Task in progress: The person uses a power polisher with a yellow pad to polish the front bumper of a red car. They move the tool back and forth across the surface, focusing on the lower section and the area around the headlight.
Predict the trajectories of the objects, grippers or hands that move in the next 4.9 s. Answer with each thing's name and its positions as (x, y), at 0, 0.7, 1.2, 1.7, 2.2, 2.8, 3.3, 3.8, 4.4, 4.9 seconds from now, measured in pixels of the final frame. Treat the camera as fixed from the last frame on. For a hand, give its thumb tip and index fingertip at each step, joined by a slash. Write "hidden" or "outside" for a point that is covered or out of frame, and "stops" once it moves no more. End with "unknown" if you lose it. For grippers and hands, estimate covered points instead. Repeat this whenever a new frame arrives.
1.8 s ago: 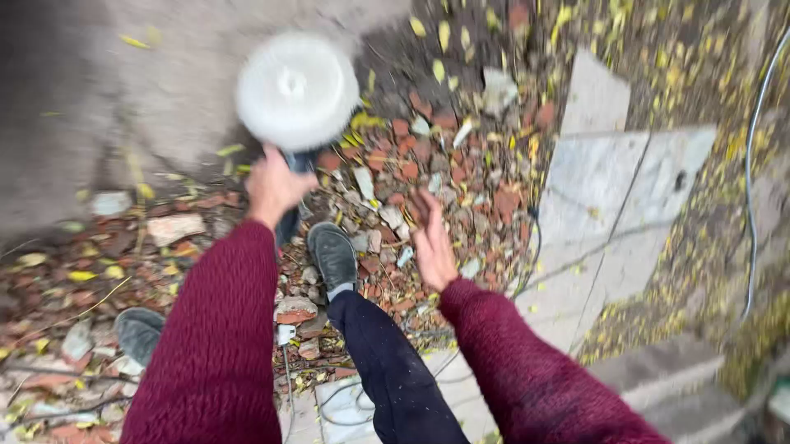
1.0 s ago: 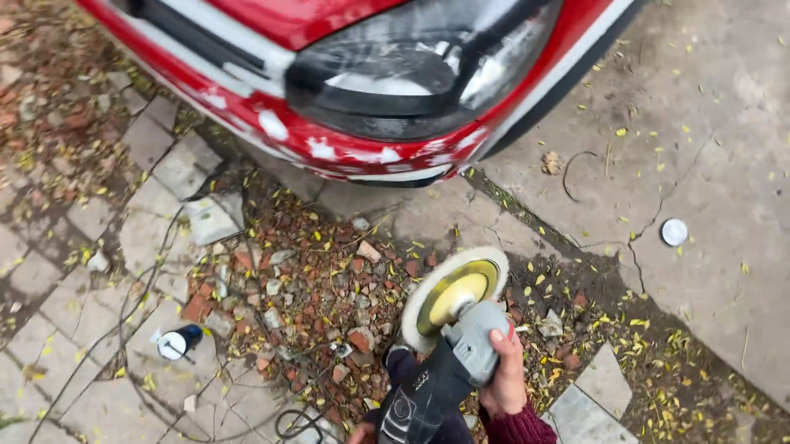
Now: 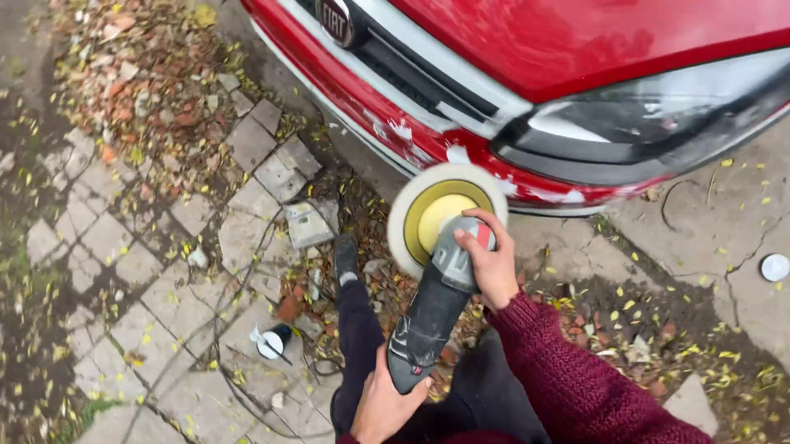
power polisher with yellow and white pad: (444, 281) (358, 183) (295, 129) (343, 163) (348, 159) (264, 107) (355, 177) (279, 114) (212, 67) (324, 153)
left hand: (427, 376)/(393, 336) (320, 252)/(309, 221) (277, 220)/(262, 195) (305, 248)/(300, 220) (309, 238)/(304, 214) (257, 211)/(251, 193) (309, 239)/(313, 209) (279, 186)/(280, 171) (254, 150)/(244, 136) (299, 210)/(296, 188)
right hand: (458, 235)/(462, 217) (369, 147)/(385, 137) (282, 85)/(301, 72) (341, 117)/(359, 110) (346, 114)/(364, 105) (239, 57)/(263, 46) (344, 139)/(363, 132) (245, 87)/(265, 70) (185, 43)/(197, 18) (290, 124)/(312, 111)

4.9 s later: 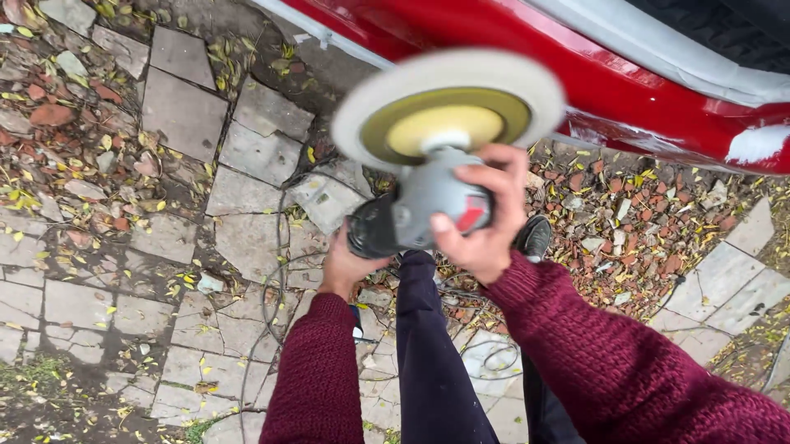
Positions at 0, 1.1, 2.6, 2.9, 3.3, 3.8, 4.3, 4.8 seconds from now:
power polisher with yellow and white pad: (432, 185) (390, 174) (734, 307) (560, 239) (417, 181) (288, 148) (520, 206) (417, 187)
left hand: (389, 255)/(359, 216) (395, 252)/(365, 220) (576, 309)/(603, 259) (419, 260)/(429, 202) (267, 189)/(263, 125) (90, 174)/(49, 86) (386, 236)/(396, 174) (266, 229)/(250, 156)
right hand: (430, 215)/(463, 169) (406, 218)/(424, 166) outside (636, 251)/(648, 221) (496, 201)/(525, 175) (393, 174)/(421, 130) (591, 225)/(585, 195) (488, 204)/(500, 171)

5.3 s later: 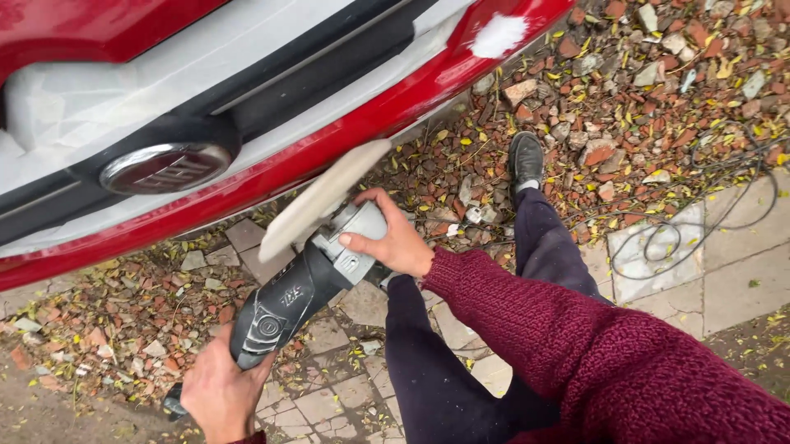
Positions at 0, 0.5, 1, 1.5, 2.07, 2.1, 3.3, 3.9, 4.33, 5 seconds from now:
power polisher with yellow and white pad: (315, 261) (420, 201) (310, 270) (339, 262) (422, 223) (414, 225) (469, 206) (292, 288) (329, 284) (431, 231)
left hand: (270, 346)/(230, 327) (374, 290)/(339, 256) (289, 362)/(244, 340) (336, 353)/(292, 341) (420, 313)/(384, 298) (415, 316)/(379, 302) (457, 296)/(422, 281) (344, 359)/(314, 351) (382, 376)/(365, 364) (462, 343)/(436, 321)
right hand: (345, 242)/(355, 205) (457, 169)/(472, 140) (322, 253)/(343, 213) (353, 263)/(364, 201) (436, 205)/(447, 153) (426, 213)/(437, 158) (484, 183)/(498, 141) (284, 295)/(283, 238) (291, 287)/(312, 221) (412, 214)/(418, 158)

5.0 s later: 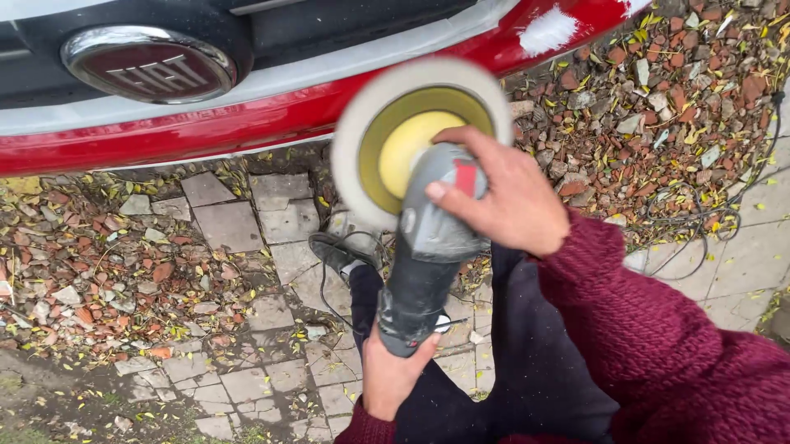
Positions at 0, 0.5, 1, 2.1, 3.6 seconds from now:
power polisher with yellow and white pad: (432, 216) (365, 236) (572, 178) (511, 194) (633, 138)
left hand: (435, 336)/(410, 310) (411, 348)/(393, 336) (602, 293)/(568, 275) (593, 296)/(559, 290) (726, 249)/(672, 242)
right hand: (429, 191)/(443, 136) (349, 219)/(353, 163) (606, 133)/(606, 100) (512, 163)/(501, 130) (659, 93)/(645, 53)

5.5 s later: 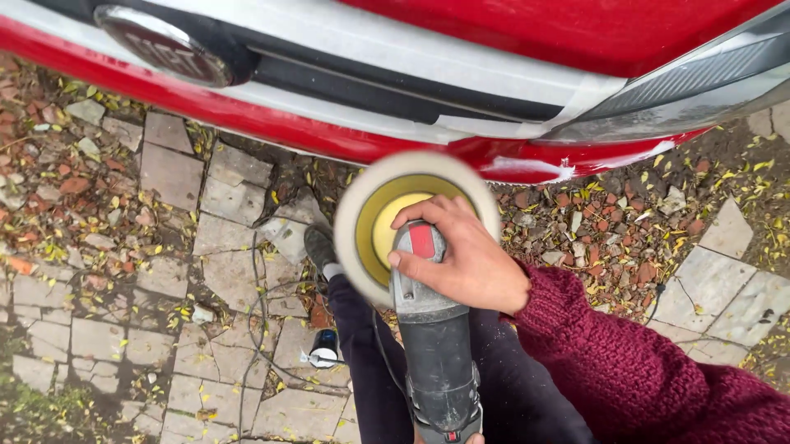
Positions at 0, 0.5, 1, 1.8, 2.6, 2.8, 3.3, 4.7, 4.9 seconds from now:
power polisher with yellow and white pad: (427, 294) (398, 270) (494, 277) (558, 291) (554, 281) (567, 281) (428, 283) (485, 279) (565, 283)
right hand: (398, 253)/(403, 221) (368, 240)/(367, 204) (481, 247)/(486, 210) (573, 254)/(575, 225) (566, 262)/(569, 233) (590, 258)/(590, 229) (433, 273)/(432, 240) (491, 263)/(497, 233) (575, 256)/(582, 228)

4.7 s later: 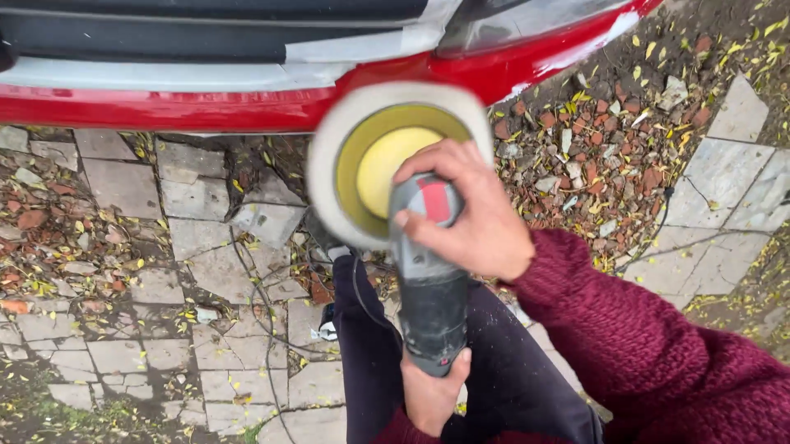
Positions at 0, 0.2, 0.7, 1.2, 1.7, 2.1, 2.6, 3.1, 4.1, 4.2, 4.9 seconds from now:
power polisher with yellow and white pad: (425, 237) (515, 222) (406, 243) (476, 224) (462, 232) (344, 248) (495, 239) (295, 256) (372, 232) (290, 247) (276, 234)
left hand: (466, 352)/(441, 325) (526, 354)/(497, 317) (491, 348)/(462, 325) (532, 346)/(502, 319) (521, 359)/(485, 328) (456, 351)/(436, 339) (517, 358)/(472, 320) (379, 352)/(332, 331) (411, 351)/(374, 320) (370, 351)/(335, 327) (331, 335)/(302, 315)
right hand: (407, 221)/(406, 182) (511, 189)/(515, 152) (373, 231)/(366, 187) (460, 204)/(454, 163) (443, 208)/(440, 171) (291, 246)/(283, 203) (493, 210)/(491, 178) (246, 252)/(238, 215) (345, 226)/(348, 190) (237, 250)/(235, 208) (229, 215)/(233, 193)

